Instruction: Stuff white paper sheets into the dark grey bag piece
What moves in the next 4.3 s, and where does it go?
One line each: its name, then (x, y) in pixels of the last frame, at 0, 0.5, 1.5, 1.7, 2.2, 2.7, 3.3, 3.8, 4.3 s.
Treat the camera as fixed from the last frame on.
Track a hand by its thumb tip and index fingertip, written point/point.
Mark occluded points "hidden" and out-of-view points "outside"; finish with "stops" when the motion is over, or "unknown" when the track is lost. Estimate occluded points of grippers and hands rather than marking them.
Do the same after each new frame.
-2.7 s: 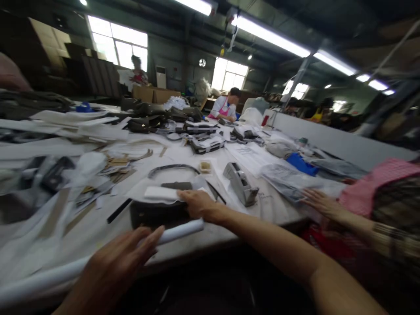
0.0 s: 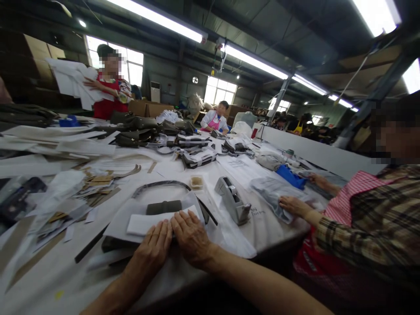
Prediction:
dark grey bag with white padding: (152, 224) (158, 216) (152, 219) (150, 218) (149, 217) (141, 207) (133, 205) (139, 198) (150, 209)
rolled white paper tube: (128, 254) (125, 239) (116, 245) (112, 246) (119, 237) (126, 229) (78, 249) (94, 245) (107, 242)
thin white paper strip: hidden hidden hidden hidden (224, 213) (222, 218) (207, 233) (201, 248) (193, 264)
left hand: (162, 242)/(173, 225) (158, 231)/(170, 218) (150, 234)/(160, 225) (150, 234)/(161, 223) (147, 233)/(161, 221) (133, 218)/(139, 201) (131, 210)/(126, 199) (128, 214)/(130, 198) (145, 224)/(159, 209)
right hand: (177, 231)/(171, 219) (174, 223)/(168, 209) (191, 192)/(190, 185) (196, 190)/(197, 186) (214, 199)/(217, 201) (216, 205)/(215, 207) (188, 218)/(184, 212) unknown

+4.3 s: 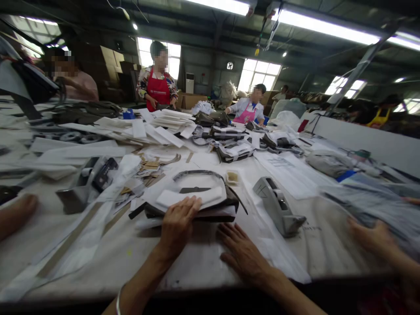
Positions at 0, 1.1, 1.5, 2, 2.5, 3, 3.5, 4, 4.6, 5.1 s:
dark grey bag with white padding: (194, 199) (204, 206) (202, 207) (203, 208) (206, 207) (201, 207) (202, 207) (205, 207) (205, 208) (201, 205)
rolled white paper tube: (161, 222) (179, 225) (179, 227) (181, 227) (184, 227) (183, 229) stops
thin white paper strip: (233, 262) (220, 257) (223, 246) (223, 247) (220, 179) (220, 207) (222, 214) (224, 266) (229, 232) (223, 213)
left hand: (189, 213)/(201, 201) (212, 224)/(217, 216) (213, 225)/(217, 216) (214, 225)/(220, 216) (217, 229)/(221, 218) (223, 231)/(221, 222) (221, 227)/(221, 219) (221, 230)/(227, 227) (219, 232)/(226, 229) (224, 236)/(226, 222)
right hand: (224, 255)/(217, 233) (220, 187)/(219, 186) (219, 189)/(224, 187) (219, 186)/(222, 185) (220, 183)/(221, 178) (223, 207)/(221, 209) (229, 221)/(222, 224) (240, 273)/(230, 267) (233, 238)/(226, 241) (222, 211)/(223, 215)

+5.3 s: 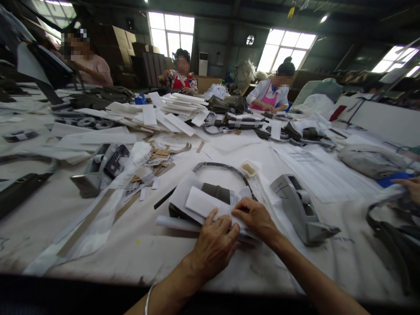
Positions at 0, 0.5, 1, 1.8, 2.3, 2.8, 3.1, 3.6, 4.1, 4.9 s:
dark grey bag with white padding: (211, 201) (212, 203) (213, 205) (212, 204) (215, 206) (214, 205) (213, 206) (209, 202) (212, 209) (222, 218)
rolled white paper tube: (190, 227) (194, 228) (194, 226) (192, 225) (193, 226) (194, 226) (193, 226) (193, 224) (180, 227) (226, 245)
thin white paper strip: (235, 212) (236, 210) (237, 215) (239, 214) (242, 215) (243, 217) (239, 214) (237, 214) (240, 215) (244, 219)
left hand: (239, 241)/(240, 227) (238, 238)/(242, 223) (234, 235)/(243, 224) (232, 233)/(242, 225) (232, 235)/(242, 223) (235, 236)/(242, 224) (235, 236)/(241, 223) (236, 236)/(241, 226) (223, 231)/(226, 220) (188, 236)/(197, 220)
right hand: (234, 211)/(236, 214) (236, 207)/(236, 211) (338, 205)/(339, 216) (346, 233)/(347, 240) (281, 230)/(284, 235) (235, 218)/(235, 213) (237, 195)/(234, 184) (213, 184)/(214, 178) (214, 209)/(210, 197) (197, 236)/(198, 212)

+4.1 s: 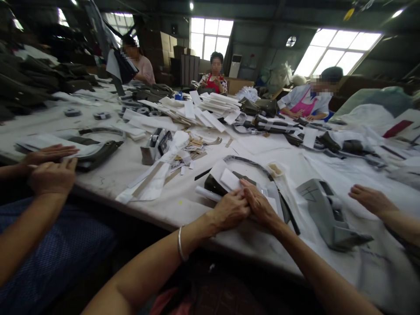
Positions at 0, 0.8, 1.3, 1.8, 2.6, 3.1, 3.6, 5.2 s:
dark grey bag with white padding: (241, 189) (251, 195) (249, 195) (247, 195) (250, 190) (238, 197) (239, 197) (241, 186)
rolled white paper tube: (213, 197) (253, 216) hidden hidden hidden hidden hidden (248, 196)
thin white paper strip: (266, 199) (272, 200) (272, 200) (270, 198) (273, 194) (265, 203) (267, 203) (261, 179)
left hand: (250, 207)/(253, 200) (223, 201)/(232, 191) (219, 217)/(228, 203) (221, 205)/(227, 199) (222, 201)/(231, 193) (210, 206)/(222, 202) (207, 206)/(224, 203) (215, 202)/(218, 186)
right hand: (244, 187)/(239, 180) (226, 206)/(228, 189) (224, 213)/(225, 194) (237, 207)/(226, 195) (232, 200)/(230, 194) (256, 181)/(255, 172) (276, 173)/(278, 168) (253, 229)/(252, 226)

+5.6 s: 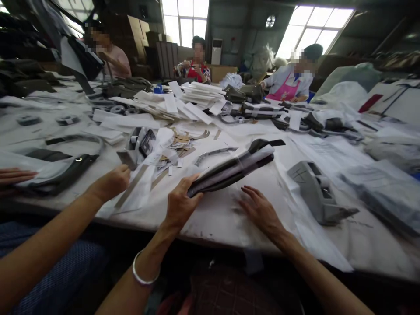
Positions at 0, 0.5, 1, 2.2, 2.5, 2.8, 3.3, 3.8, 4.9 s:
dark grey bag with white padding: (231, 169) (235, 175) (229, 188) (233, 185) stops
rolled white paper tube: (236, 177) (242, 184) (234, 206) hidden hidden hidden (242, 207) (241, 207) hidden
thin white paper strip: (247, 162) (254, 166) (258, 188) (255, 188) (258, 188) (259, 188) (259, 187) (258, 185) (258, 189)
thin white paper strip: (249, 241) (230, 235) (226, 227) (210, 185) (214, 191) (215, 191) (221, 212) (217, 213) (212, 188)
left hand: (198, 191)/(198, 175) (203, 194)/(207, 179) (213, 205)/(220, 197) (210, 206)/(216, 200) (210, 205)/(213, 193) (214, 208)/(218, 199) (208, 206)/(219, 197) (212, 207)/(220, 198) (220, 206)/(215, 205)
right hand: (243, 202)/(242, 190) (215, 199)/(211, 193) (221, 164)/(219, 163) (212, 193)/(214, 192) (220, 202)/(216, 203) (220, 215)/(214, 213) (237, 246)/(223, 239) (222, 247)/(213, 247) (215, 190)/(214, 193)

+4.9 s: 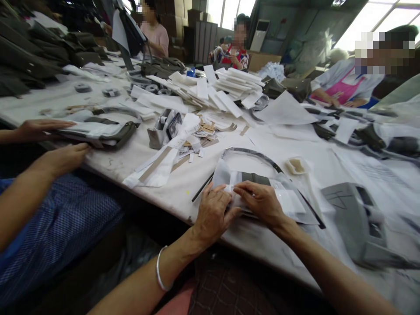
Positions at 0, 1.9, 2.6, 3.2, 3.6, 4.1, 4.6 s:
dark grey bag with white padding: (259, 192) (258, 194) (258, 192) (255, 195) (258, 198) (254, 194) (251, 201)
thin white paper strip: (289, 201) (294, 204) (293, 202) (288, 204) (287, 206) (284, 201) (289, 219)
thin white paper strip: (233, 186) (239, 188) (239, 187) (234, 189) (230, 189) (232, 190) (236, 194)
left hand: (238, 206)/(233, 204) (239, 212)/(247, 204) (239, 212)/(248, 204) (234, 211)/(244, 202) (235, 213)/(243, 202) (234, 212)/(241, 202) (242, 219)/(243, 212)

